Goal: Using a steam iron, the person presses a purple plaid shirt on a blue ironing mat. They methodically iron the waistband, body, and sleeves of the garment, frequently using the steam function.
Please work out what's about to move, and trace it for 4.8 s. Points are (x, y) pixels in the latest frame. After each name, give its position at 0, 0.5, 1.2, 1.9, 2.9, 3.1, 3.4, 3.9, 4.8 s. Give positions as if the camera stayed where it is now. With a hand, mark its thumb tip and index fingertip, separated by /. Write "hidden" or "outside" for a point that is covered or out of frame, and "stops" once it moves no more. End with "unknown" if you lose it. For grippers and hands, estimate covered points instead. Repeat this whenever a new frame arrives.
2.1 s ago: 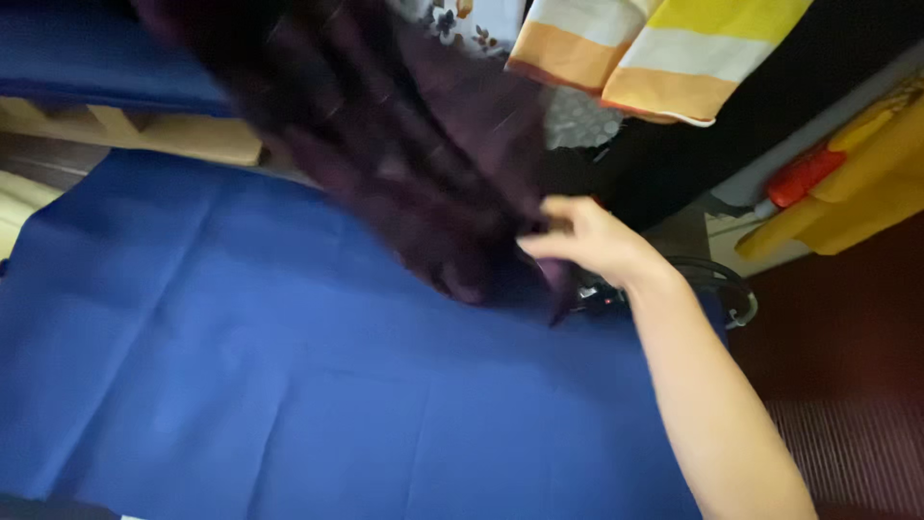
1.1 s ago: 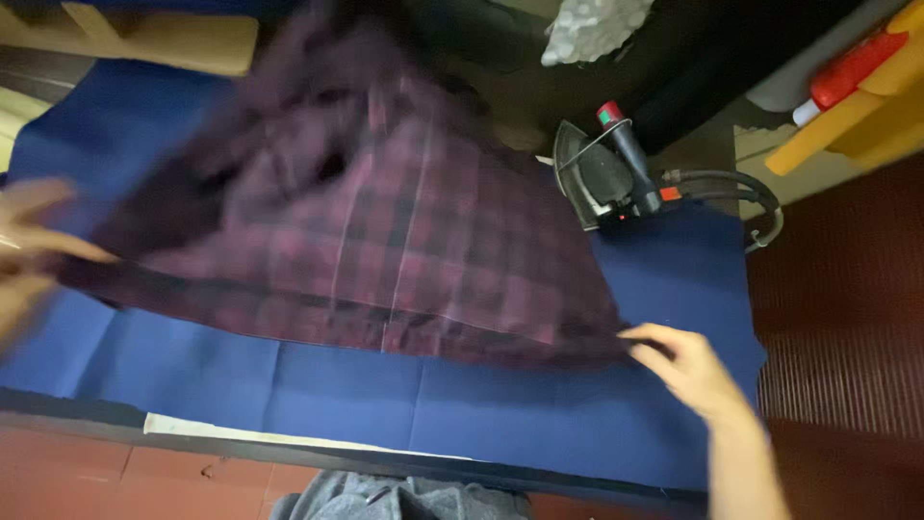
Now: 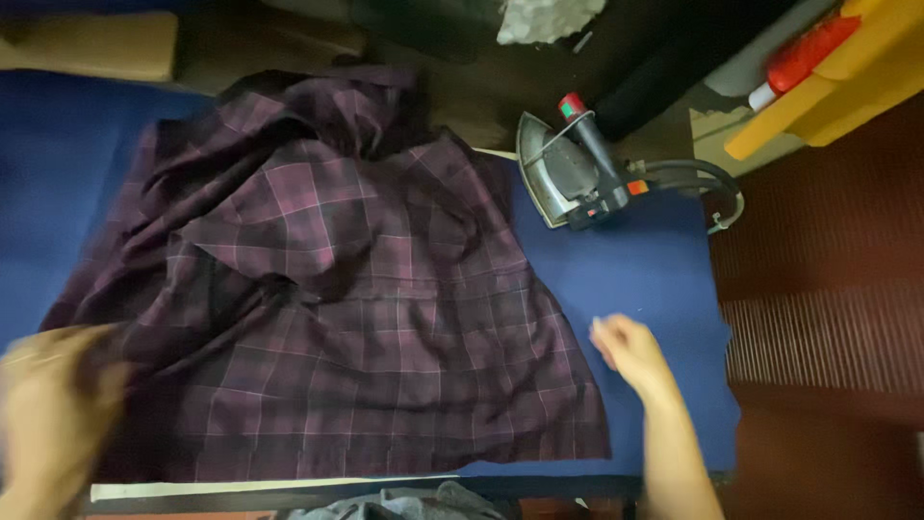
purple plaid shirt: (339, 289) (329, 271) (353, 243) (334, 258) (331, 244) (339, 249) (336, 232) (352, 216) (332, 221)
steam iron with red button: (573, 173) (573, 173) (573, 173) (573, 173) (559, 151) (557, 141) (564, 127) (580, 122) (580, 122)
left hand: (122, 361)/(125, 331) (285, 266)/(297, 257) (295, 217)/(277, 219) (69, 415)/(19, 393) (328, 244)/(321, 238) (357, 189)/(343, 204) (383, 171)/(406, 102) (394, 105)/(405, 77) (291, 198)/(296, 192)
right hand: (593, 326)/(593, 345) (531, 259)/(535, 256) (578, 200)/(585, 204) (598, 373)/(611, 373) (567, 134)/(595, 100) (571, 123)/(588, 78) (584, 108)/(596, 58) (511, 138)/(528, 109) (541, 211)/(555, 209)

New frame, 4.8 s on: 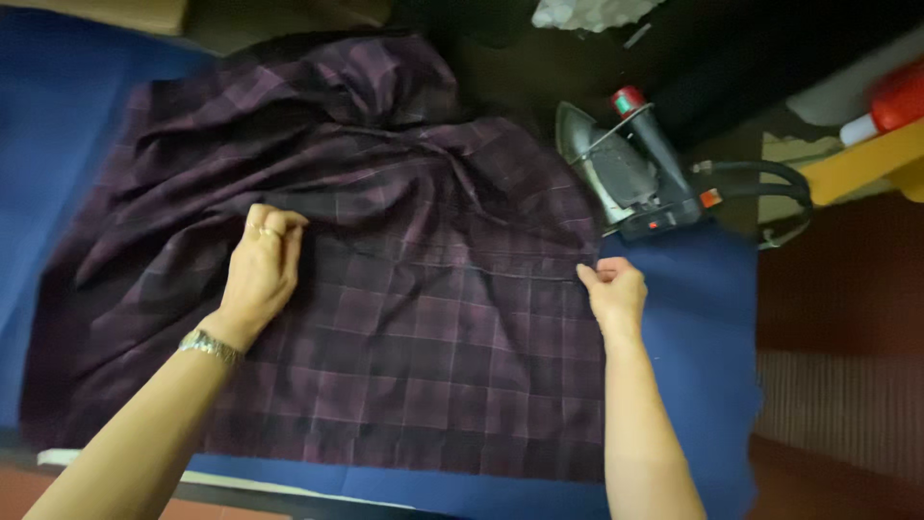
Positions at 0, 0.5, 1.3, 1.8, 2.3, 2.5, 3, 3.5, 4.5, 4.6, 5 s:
purple plaid shirt: (346, 267) (336, 272) (334, 274) (341, 279) (339, 274) (340, 275) (336, 271) (335, 261) (348, 287) (318, 278) (312, 281)
left hand: (297, 233)/(303, 227) (244, 243)/(229, 248) (311, 272)/(296, 186) (288, 272)/(278, 275) (298, 263)/(301, 201) (296, 234)/(300, 197) (294, 243)/(292, 213) (138, 348)/(131, 310) (85, 379)/(74, 359) (177, 362)/(169, 334) (260, 321)/(242, 285)
right hand: (583, 269)/(600, 268) (600, 267)/(610, 269) (594, 274)/(604, 275) (595, 274)/(604, 276) (596, 274)/(604, 276) (594, 276)/(603, 278) (593, 270)/(602, 272) (620, 365)/(629, 365) (637, 399)/(652, 396) (597, 351)/(615, 328) (545, 276)/(549, 258)

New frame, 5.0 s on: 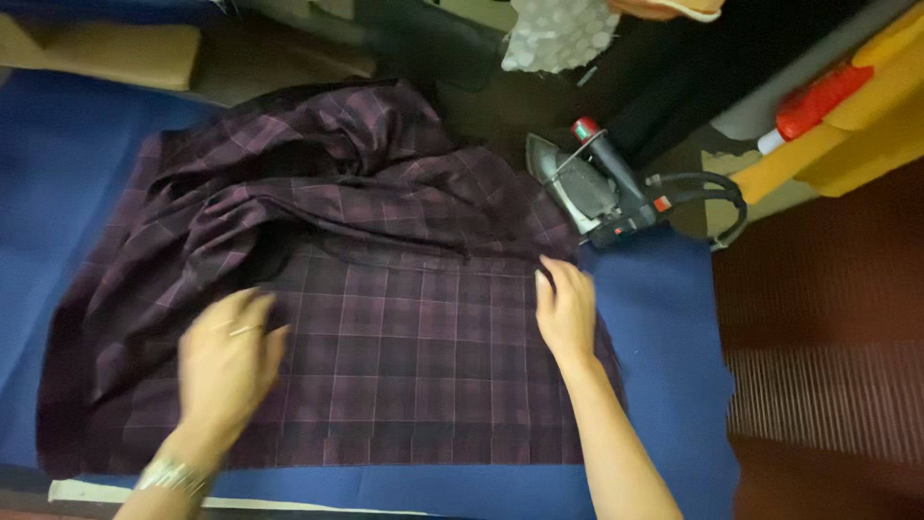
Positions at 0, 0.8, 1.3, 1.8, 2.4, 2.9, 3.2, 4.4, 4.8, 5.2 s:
purple plaid shirt: (332, 289) (329, 271) (336, 272) (344, 274) (333, 275) (362, 281) (359, 279) (348, 255) (353, 260) (348, 267)
left hand: (286, 329)/(270, 296) (333, 271)/(332, 246) (333, 275)/(330, 247) (336, 274)/(330, 244) (334, 286)/(330, 247) (97, 360)/(49, 349) (72, 377)/(54, 396) (353, 285)/(346, 249) stops
right hand: (536, 274)/(538, 259) (333, 200)/(327, 181) (342, 147)/(337, 127) (365, 236)/(355, 212) (571, 267)/(579, 270) (629, 400)/(642, 406) (620, 427)/(631, 440) (568, 306)/(576, 281) (600, 223)/(594, 238) (567, 247)/(569, 254)

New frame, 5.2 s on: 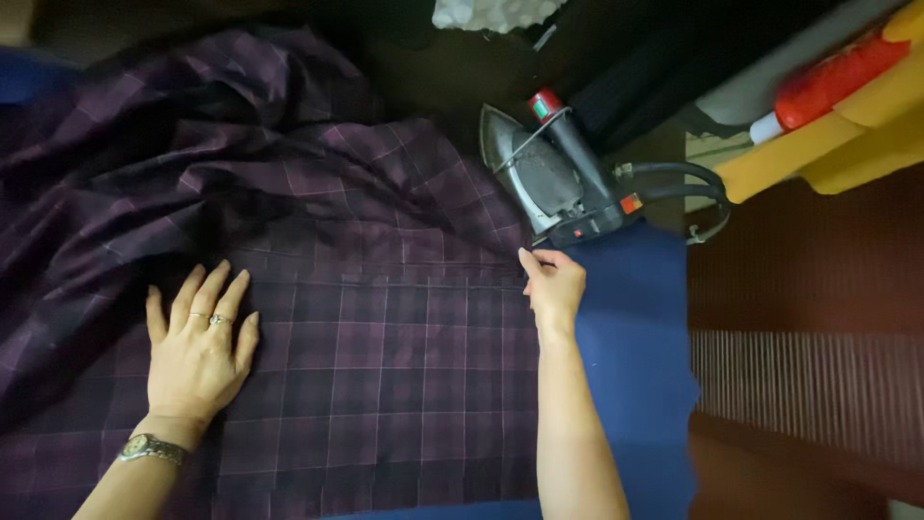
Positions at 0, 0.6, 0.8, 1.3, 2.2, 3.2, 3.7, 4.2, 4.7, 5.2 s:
steam iron with red button: (552, 173) (552, 173) (554, 176) (629, 235) (537, 318) (264, 294) (519, 321) (664, 434) (612, 458) (602, 439)
left hand: (255, 315)/(243, 273) (256, 314)/(244, 271) (258, 321)/(245, 277) (258, 322)/(249, 279) (285, 317)/(278, 277) (112, 374)/(122, 348) unknown
right hand: (524, 249)/(528, 255) (587, 155)/(603, 146) (548, 127)/(553, 149) (625, 184)/(647, 234) (523, 322)/(559, 323) (178, 301)/(262, 286) (497, 311)/(534, 319) (667, 396)/(683, 452) (619, 425)/(637, 455) (609, 404)/(624, 433)

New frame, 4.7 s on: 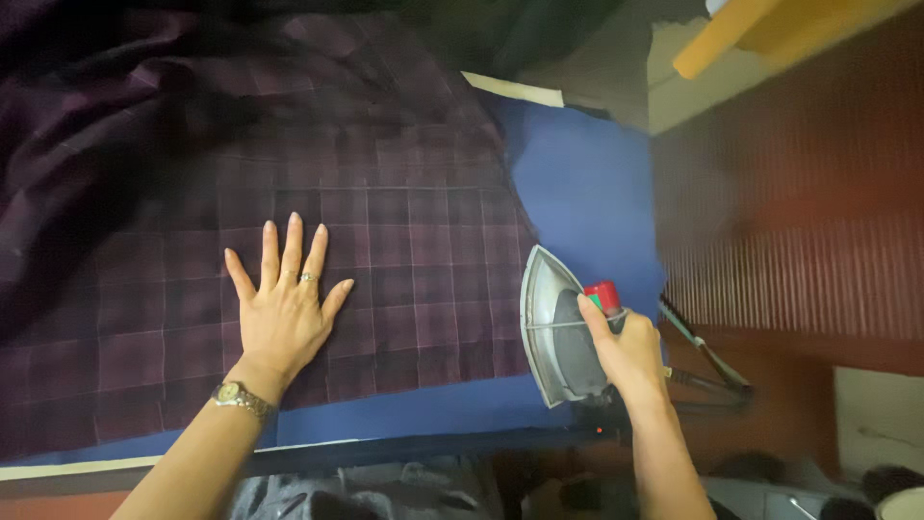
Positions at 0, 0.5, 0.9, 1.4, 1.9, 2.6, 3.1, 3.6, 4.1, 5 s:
purple plaid shirt: (238, 217) (238, 217) (238, 217) (238, 217) (213, 198) (198, 199) (162, 206) (144, 204) (92, 196) (87, 215)
steam iron with red button: (577, 332) (568, 317) (619, 380) (517, 281) (378, 259) (223, 237) (202, 239) (196, 268) (126, 290) (90, 307)
left hand: (350, 281)/(325, 228) (344, 276)/(319, 220) (267, 283)/(231, 231) (326, 266)/(290, 213) (151, 230)/(127, 201) (128, 240)/(98, 164) outside outside outside outside
right hand: (583, 301)/(600, 330) (574, 283)/(588, 312) (629, 351)/(646, 396) (508, 264)/(547, 284) (350, 240)/(406, 257) (150, 204)/(241, 213) (115, 214)/(215, 213) (125, 255)/(218, 251) (26, 274)/(131, 263) outside/(101, 284)

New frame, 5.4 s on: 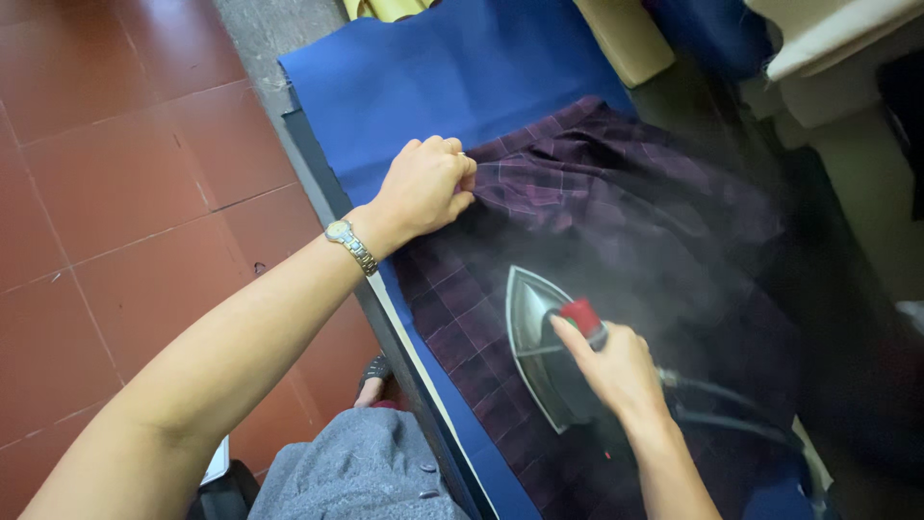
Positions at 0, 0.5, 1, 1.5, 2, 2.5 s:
purple plaid shirt: (592, 282) (579, 278) (570, 283) (601, 294) (591, 335) (587, 343)
steam iron with red button: (567, 351) (470, 278) (479, 303) (507, 335) outside outside
left hand: (467, 201)/(459, 192) (382, 194)/(358, 197) (383, 239)/(370, 241) (389, 239)/(374, 227) (393, 225)/(371, 222) (371, 235)/(350, 230)
right hand: (554, 321)/(579, 360) (452, 251)/(488, 281) (460, 283)/(499, 313) (487, 319)/(521, 332) outside outside

